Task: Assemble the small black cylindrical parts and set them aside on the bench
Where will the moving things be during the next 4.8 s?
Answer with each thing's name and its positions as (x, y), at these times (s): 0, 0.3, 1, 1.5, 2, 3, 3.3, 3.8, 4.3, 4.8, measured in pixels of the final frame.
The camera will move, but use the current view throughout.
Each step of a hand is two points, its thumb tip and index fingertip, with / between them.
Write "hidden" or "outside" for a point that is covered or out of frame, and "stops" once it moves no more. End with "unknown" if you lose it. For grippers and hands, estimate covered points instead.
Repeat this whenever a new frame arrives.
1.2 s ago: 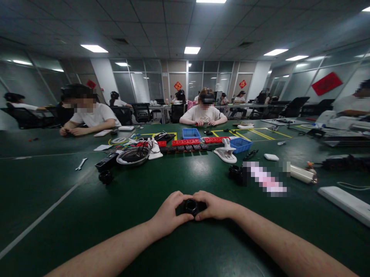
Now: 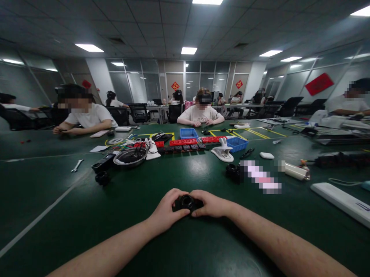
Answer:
right hand: (194, 217)/(187, 206) (194, 216)/(188, 206) (187, 215)/(191, 202) (191, 218)/(188, 205) (193, 216)/(189, 206) (185, 219)/(188, 199) (191, 216)/(188, 205) (194, 215)/(189, 204) (185, 212)/(192, 201) (194, 215)/(188, 204)

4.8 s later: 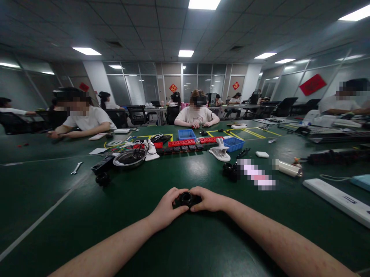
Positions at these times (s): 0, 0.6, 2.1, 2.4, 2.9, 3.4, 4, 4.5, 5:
right hand: (192, 212)/(186, 201) (193, 212)/(188, 203) (194, 212)/(186, 203) (193, 212)/(186, 203) (184, 209)/(190, 201) (191, 216)/(185, 202) (192, 214)/(185, 205) (184, 213)/(189, 199) (190, 214)/(186, 202)

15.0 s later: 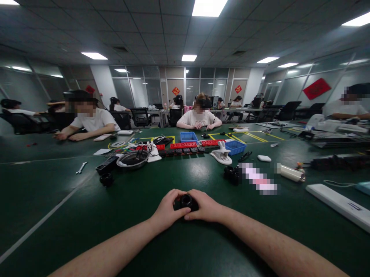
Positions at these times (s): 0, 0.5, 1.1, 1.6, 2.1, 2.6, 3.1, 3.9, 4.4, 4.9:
black threaded cylindrical fitting: (186, 201) (186, 196) (184, 199) (163, 191) (124, 179) (119, 179) stops
black ring nut: (191, 202) (191, 199) (196, 188) (194, 197) (193, 198) (193, 199) (193, 198) (189, 197) (183, 189) (149, 180)
left hand: (189, 209)/(188, 197) (189, 211)/(185, 196) (189, 211)/(188, 200) (169, 198)/(166, 190) (131, 182)/(122, 175) (125, 180)/(114, 177) (127, 179)/(115, 176) (197, 206)/(197, 191) (189, 199)/(185, 187) (154, 186)/(151, 179)
right hand: (186, 220)/(185, 200) (185, 212)/(184, 196) (195, 195)/(193, 186) (194, 207)/(189, 192) (193, 207)/(188, 192) (193, 207)/(188, 193) (192, 206)/(188, 192) (196, 186)/(193, 180) (195, 190)/(193, 183) (195, 192)/(192, 186)

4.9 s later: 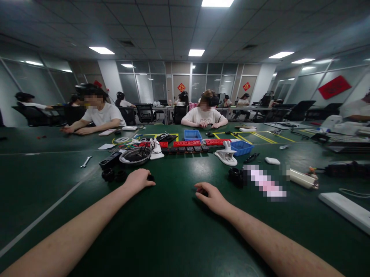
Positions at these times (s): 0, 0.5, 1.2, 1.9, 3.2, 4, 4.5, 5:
black ring nut: (150, 178) (110, 167) (117, 170) (120, 174) stops
black cylindrical fitting with nut: (233, 175) (233, 175) (233, 175) (233, 175) hidden (221, 172) (186, 207) (186, 204)
left hand: (156, 184)/(153, 177) (118, 170)/(112, 160) (124, 172)/(120, 163) (126, 175)/(121, 169) (179, 220)/(176, 231) (182, 222)/(176, 231) (182, 222)/(178, 198) (188, 214)/(188, 198)
right hand: (198, 194)/(195, 187) (196, 193)/(194, 189) (195, 194)/(193, 191) (195, 195)/(193, 194) (220, 164)/(217, 169) (219, 174)/(218, 168) (186, 221)/(182, 198) (188, 220)/(187, 206)

